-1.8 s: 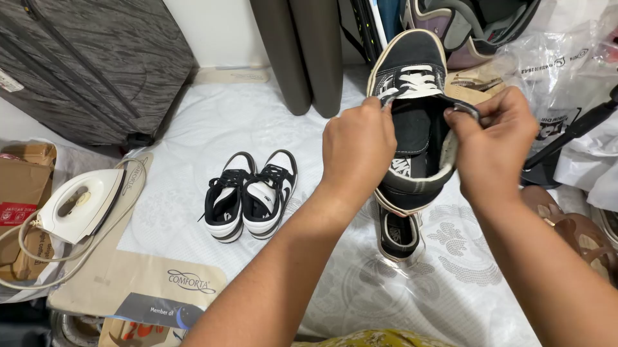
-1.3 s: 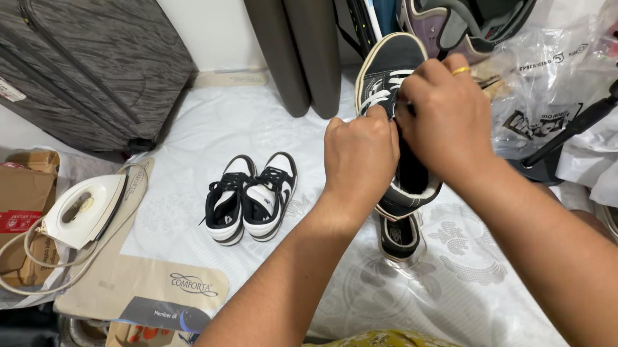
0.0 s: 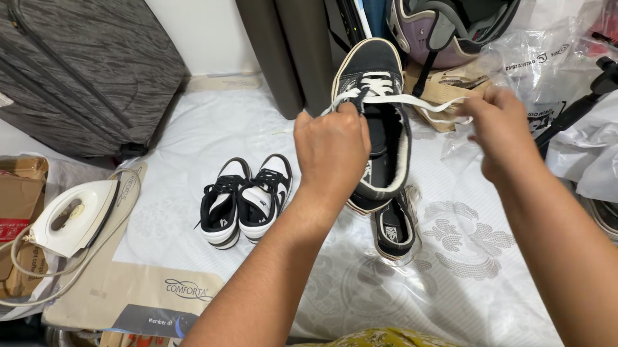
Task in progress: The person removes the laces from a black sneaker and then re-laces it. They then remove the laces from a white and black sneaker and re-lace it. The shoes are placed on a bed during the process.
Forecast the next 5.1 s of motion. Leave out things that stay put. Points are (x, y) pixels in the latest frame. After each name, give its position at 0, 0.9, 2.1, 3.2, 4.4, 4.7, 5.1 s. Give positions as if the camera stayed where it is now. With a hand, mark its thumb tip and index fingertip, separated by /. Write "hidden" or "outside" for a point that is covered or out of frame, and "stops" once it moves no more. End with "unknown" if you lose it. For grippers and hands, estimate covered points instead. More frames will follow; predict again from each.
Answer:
black canvas sneaker: (375, 123) (367, 130) (383, 104) (397, 119) (403, 127) (407, 119) (411, 122)
white shoelace: (396, 96) (382, 104) (381, 74) (383, 78) (337, 99) (391, 96) (415, 70)
left hand: (361, 114)/(352, 130) (349, 125)/(345, 139) (366, 114)/(356, 124) (408, 122)/(400, 97) (283, 102)/(292, 104) (314, 120)/(307, 134) (419, 112)/(420, 100)
right hand: (464, 101)/(465, 97) (441, 116)/(452, 106) (425, 95)/(428, 90) (428, 97)/(440, 102) (441, 101)/(453, 108) (450, 95)/(461, 101) (443, 99)/(452, 104)

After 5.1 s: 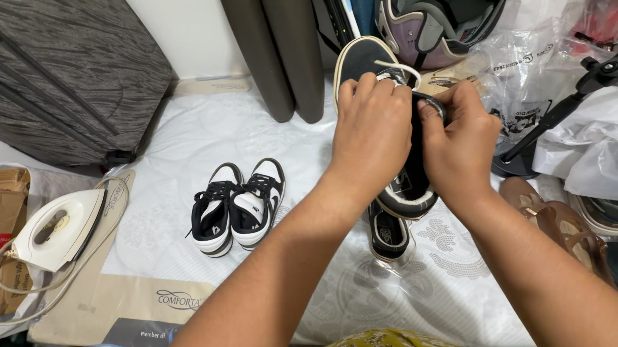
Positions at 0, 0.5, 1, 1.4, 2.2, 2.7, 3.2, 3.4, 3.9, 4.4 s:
black canvas sneaker: (396, 125) (391, 116) (376, 112) (390, 121) (389, 109) (387, 126) (374, 142) (377, 156) (353, 150) (363, 160)
white shoelace: (398, 73) (401, 75) (371, 90) (379, 89) (378, 68) (375, 94) (370, 108) (374, 127) (369, 140) (357, 138)
left hand: (404, 115)/(404, 104) (410, 111)/(418, 99) (420, 149)/(410, 143) (267, 68)/(271, 70) (378, 117)/(359, 130) (375, 135)/(358, 143) (347, 142)/(340, 158) (355, 159)/(345, 168) (319, 168)/(310, 161) (336, 176)/(327, 172)
right hand: (427, 101)/(436, 107) (433, 99)/(439, 108) (425, 95)/(437, 102) (432, 96)/(442, 101) (396, 111)/(399, 68) (391, 109)/(398, 107) (391, 134)/(398, 128) (377, 155)/(382, 146) (480, 128)/(474, 147) (357, 182)/(361, 159)

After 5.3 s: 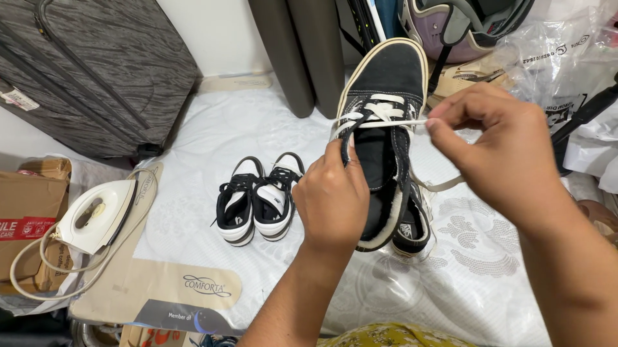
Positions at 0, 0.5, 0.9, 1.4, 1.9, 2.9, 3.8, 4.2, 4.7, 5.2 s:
black canvas sneaker: (380, 140) (366, 141) (371, 142) (366, 137) (355, 136) (373, 145) (369, 141) (367, 134) (367, 130) (370, 134)
white shoelace: (384, 116) (390, 122) (369, 117) (371, 112) (358, 109) (350, 118) (373, 112) (369, 102) (368, 99) (372, 103)
left hand: (351, 146)/(344, 148) (337, 147)/(330, 147) (346, 150)/(339, 149) (335, 147)/(328, 144) (327, 141)/(320, 142) (349, 157)/(341, 148) (337, 143)/(332, 145) (342, 142)/(336, 146) (346, 140)/(335, 138) (383, 135)/(377, 122)
right hand: (434, 126)/(442, 132) (508, 120)/(523, 124) (388, 132)/(398, 116) (408, 116)/(419, 114) (436, 110)/(450, 95) (363, 142)/(370, 137) (419, 119)/(425, 128) (376, 145)/(404, 108) (392, 134)/(411, 142) (392, 141)/(409, 151)

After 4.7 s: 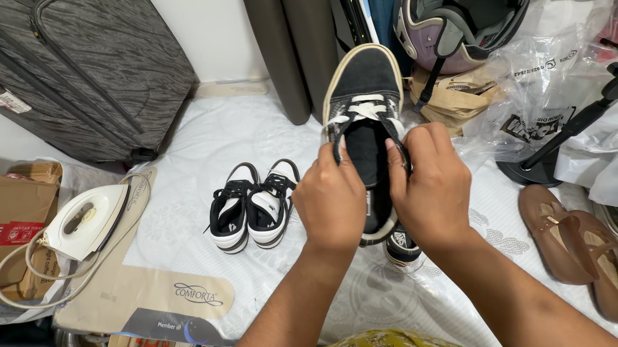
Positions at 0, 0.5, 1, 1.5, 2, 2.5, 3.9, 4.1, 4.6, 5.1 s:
black canvas sneaker: (365, 140) (368, 144) (371, 145) (374, 153) (365, 160) (372, 163) (388, 140) (388, 136) (412, 120) (399, 133)
white shoelace: (366, 109) (370, 114) (367, 114) (371, 116) (360, 129) (366, 131) (392, 119) (393, 112) (354, 118) (397, 106)
left hand: (343, 149)/(333, 147) (381, 145)/(375, 133) (368, 135)/(366, 120) (357, 151)/(367, 124) (357, 120)/(344, 145) (360, 138)/(356, 151) (396, 146)/(389, 138) (409, 153)/(401, 150) (191, 154)/(192, 169) (379, 123)/(367, 111)
right hand: (389, 144)/(408, 152) (390, 151)/(407, 161) (395, 150)/(412, 165) (401, 148)/(418, 161) (408, 143)/(420, 152) (413, 141)/(422, 148) (421, 147)/(440, 167) (435, 139)/(453, 161) (466, 122)/(475, 145) (441, 131)/(457, 157)

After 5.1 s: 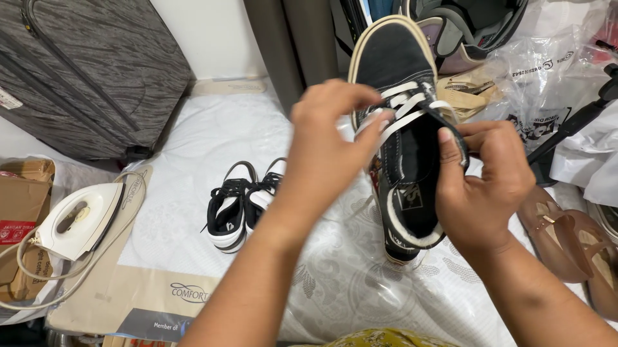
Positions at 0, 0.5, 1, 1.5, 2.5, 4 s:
black canvas sneaker: (404, 131) (403, 133) (425, 129) (404, 131) (380, 155) (373, 179)
white shoelace: (403, 104) (411, 102) (409, 104) (398, 105) (364, 120) (351, 147)
left hand: (384, 121)/(372, 108) (398, 125)/(400, 120) (272, 146)/(266, 154) (417, 166)/(383, 149) (368, 148)/(360, 164) (355, 164)/(352, 184)
right hand: (446, 130)/(461, 156) (441, 133)/(458, 157) (466, 119)/(476, 140) (441, 125)/(451, 147) (376, 135)/(372, 111) (367, 151)/(370, 145)

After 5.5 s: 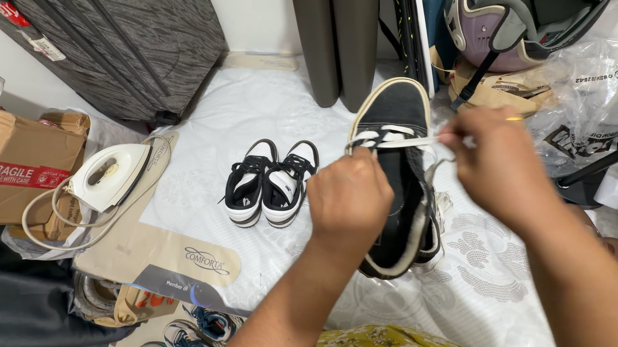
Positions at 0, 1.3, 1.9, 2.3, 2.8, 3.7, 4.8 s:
black canvas sneaker: (394, 173) (359, 159) (391, 132) (428, 104) (438, 109) (449, 129) (370, 124)
white shoelace: (398, 141) (436, 184) (387, 100) (427, 71) (460, 74) (461, 81) (371, 119)
left hand: (372, 155)/(370, 169) (339, 141)/(334, 156) (362, 131)/(355, 148) (427, 108)/(405, 80) (440, 93)/(439, 90) (475, 133)/(460, 129) (333, 134)/(336, 164)
right hand: (454, 143)/(453, 143) (531, 124)/(550, 117) (429, 123)/(445, 128) (471, 98)/(483, 110) (477, 102)/(489, 110) (494, 100)/(508, 113) (432, 117)/(428, 93)

